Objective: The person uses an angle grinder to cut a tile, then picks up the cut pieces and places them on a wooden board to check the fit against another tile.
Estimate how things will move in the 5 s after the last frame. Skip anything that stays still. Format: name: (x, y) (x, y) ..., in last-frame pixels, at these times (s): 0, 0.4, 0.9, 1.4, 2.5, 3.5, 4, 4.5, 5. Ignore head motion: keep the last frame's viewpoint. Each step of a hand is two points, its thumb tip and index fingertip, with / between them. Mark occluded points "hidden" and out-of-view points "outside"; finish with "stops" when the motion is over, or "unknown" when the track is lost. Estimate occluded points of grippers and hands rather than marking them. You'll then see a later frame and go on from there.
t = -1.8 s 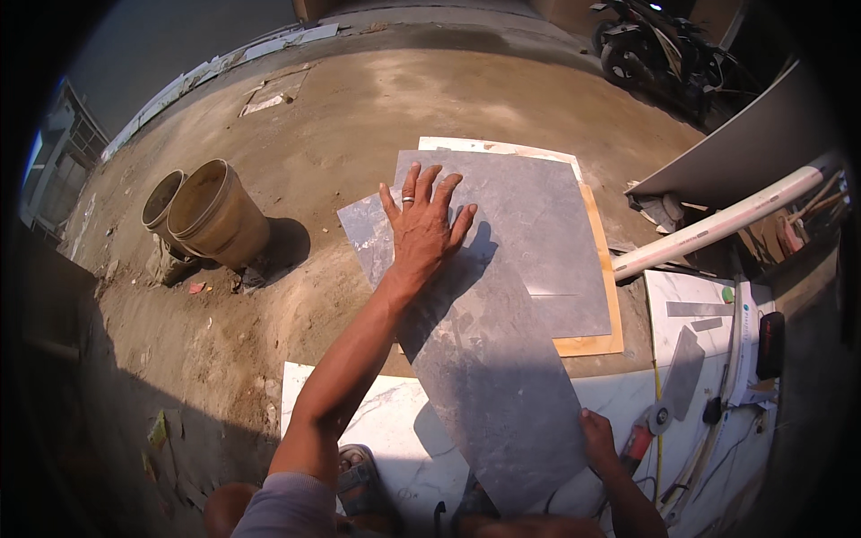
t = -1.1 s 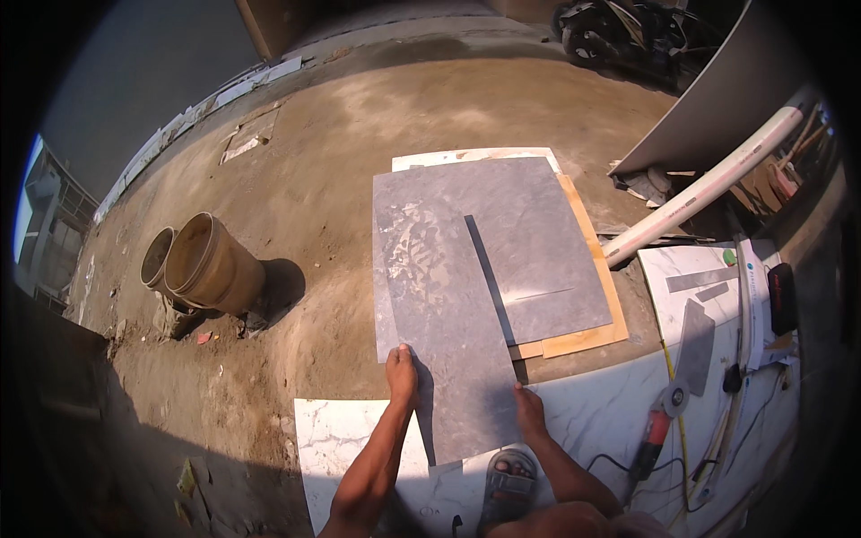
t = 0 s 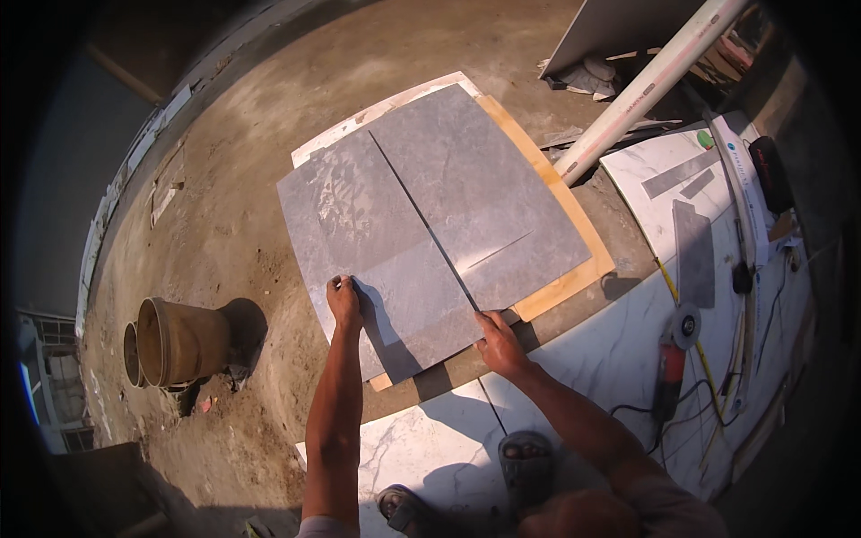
left hand: (345, 276)/(347, 277) (347, 265)/(350, 270) (344, 288)/(325, 276) (389, 370)/(360, 314) (398, 372)/(370, 314) (397, 367)/(369, 312) (399, 365)/(368, 310) (389, 368)/(364, 311) (397, 368)/(367, 314)
right hand: (480, 339)/(478, 313) (470, 322)/(473, 302) (477, 279)/(462, 258) (481, 322)/(479, 304) stops

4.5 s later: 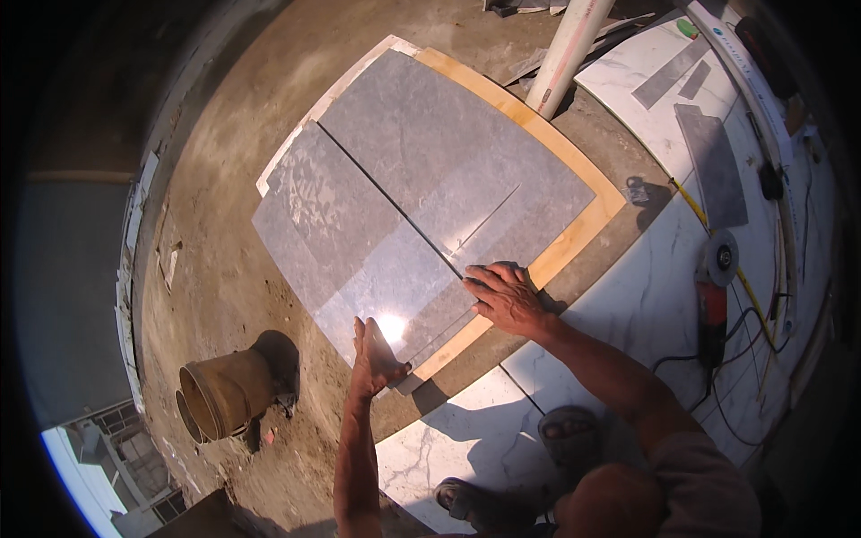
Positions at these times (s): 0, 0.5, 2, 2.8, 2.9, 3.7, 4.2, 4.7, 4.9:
left hand: (410, 370)/(369, 320) (416, 369)/(374, 322) (417, 364)/(373, 317) (419, 363)/(372, 315) (418, 363)/(373, 315) (399, 322)/(375, 310) (399, 244)/(360, 238) (399, 203)/(389, 178) (400, 199)/(391, 179)

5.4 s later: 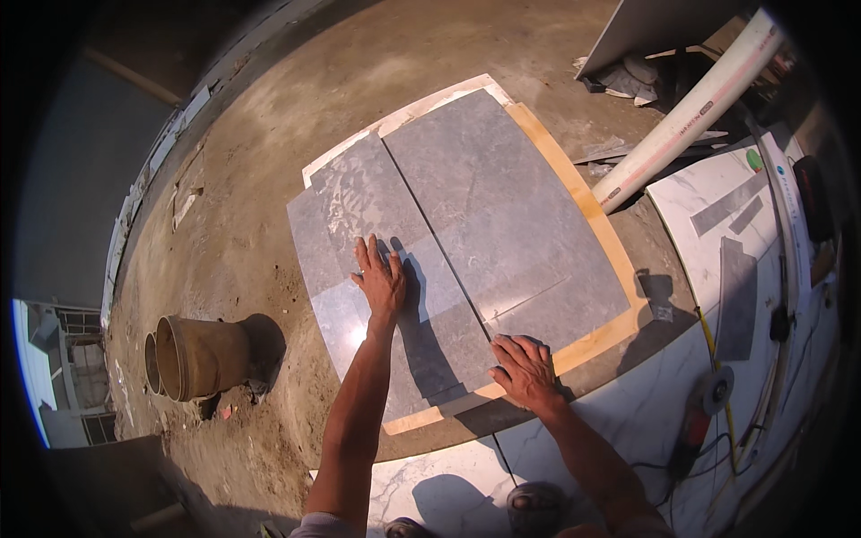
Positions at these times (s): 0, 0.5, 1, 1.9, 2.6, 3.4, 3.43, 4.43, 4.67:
narrow gray rectangular tile: (394, 272) (384, 278) (386, 276) (392, 272) (394, 280) hidden hidden (405, 286) (399, 286)
left hand: (393, 254)/(372, 237) (350, 296)/(339, 281) stops

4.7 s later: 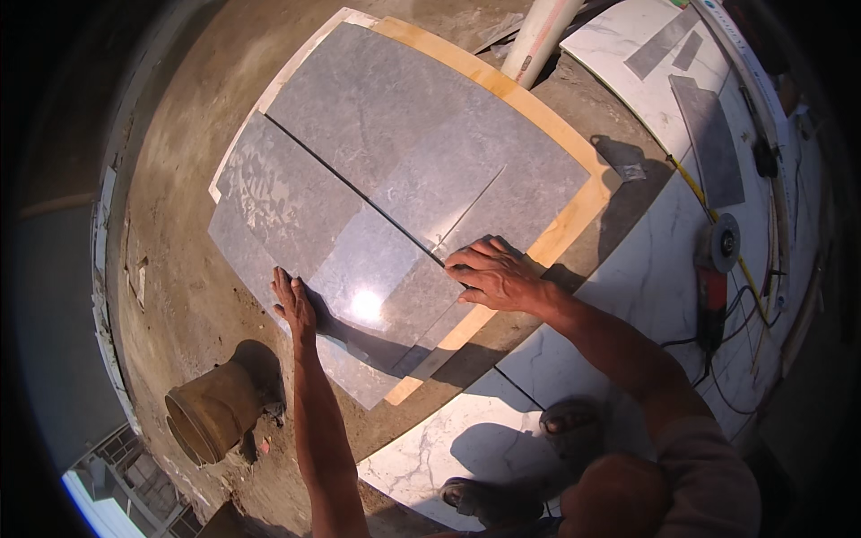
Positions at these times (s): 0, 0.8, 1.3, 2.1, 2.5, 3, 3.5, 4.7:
narrow gray rectangular tile: (342, 246) (337, 246) (334, 248) (332, 244) (328, 237) (328, 246) (318, 271) (248, 391)
right hand: (466, 299)/(454, 274) (466, 297)/(455, 276) (467, 297)/(455, 274) (467, 295)/(453, 267) (469, 294)/(454, 266) (466, 295)/(453, 266) (462, 293)/(448, 253) outside

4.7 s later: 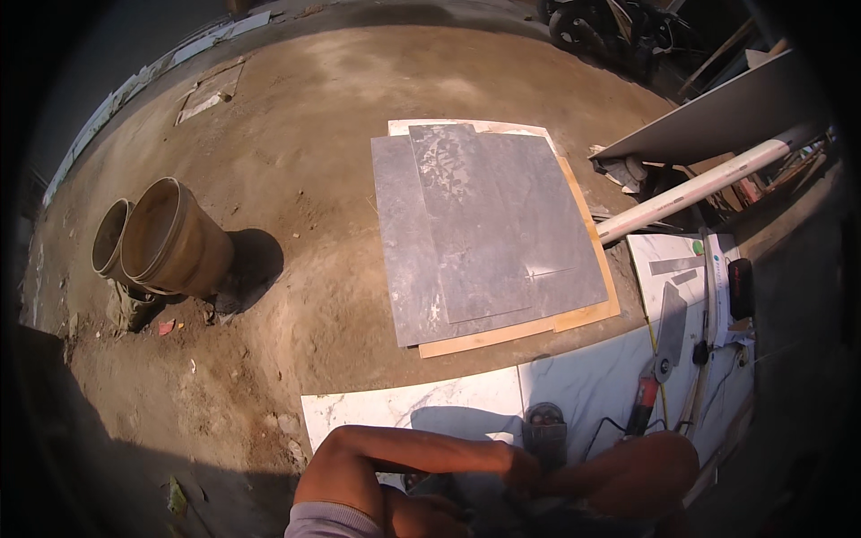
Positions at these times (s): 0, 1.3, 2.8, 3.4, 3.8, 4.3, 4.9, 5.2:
narrow gray rectangular tile: (464, 222) (486, 227) (472, 218) stops
red and black angle grinder: (648, 391) (648, 391) (639, 398) (639, 401) (648, 392) (575, 350) (567, 361) (569, 359)
left hand: (521, 486)/(518, 480) (436, 331)/(423, 311) (438, 329)/(433, 306) (437, 330)/(430, 307) (445, 326)/(432, 304) (590, 370)/(583, 355) stops
right hand: (553, 458)/(526, 466) (526, 317)/(527, 299) (630, 413)/(653, 402) (628, 414)/(653, 401) (639, 408)/(657, 393) (592, 388)/(585, 354) (574, 404)/(565, 373) (577, 403)/(566, 374)

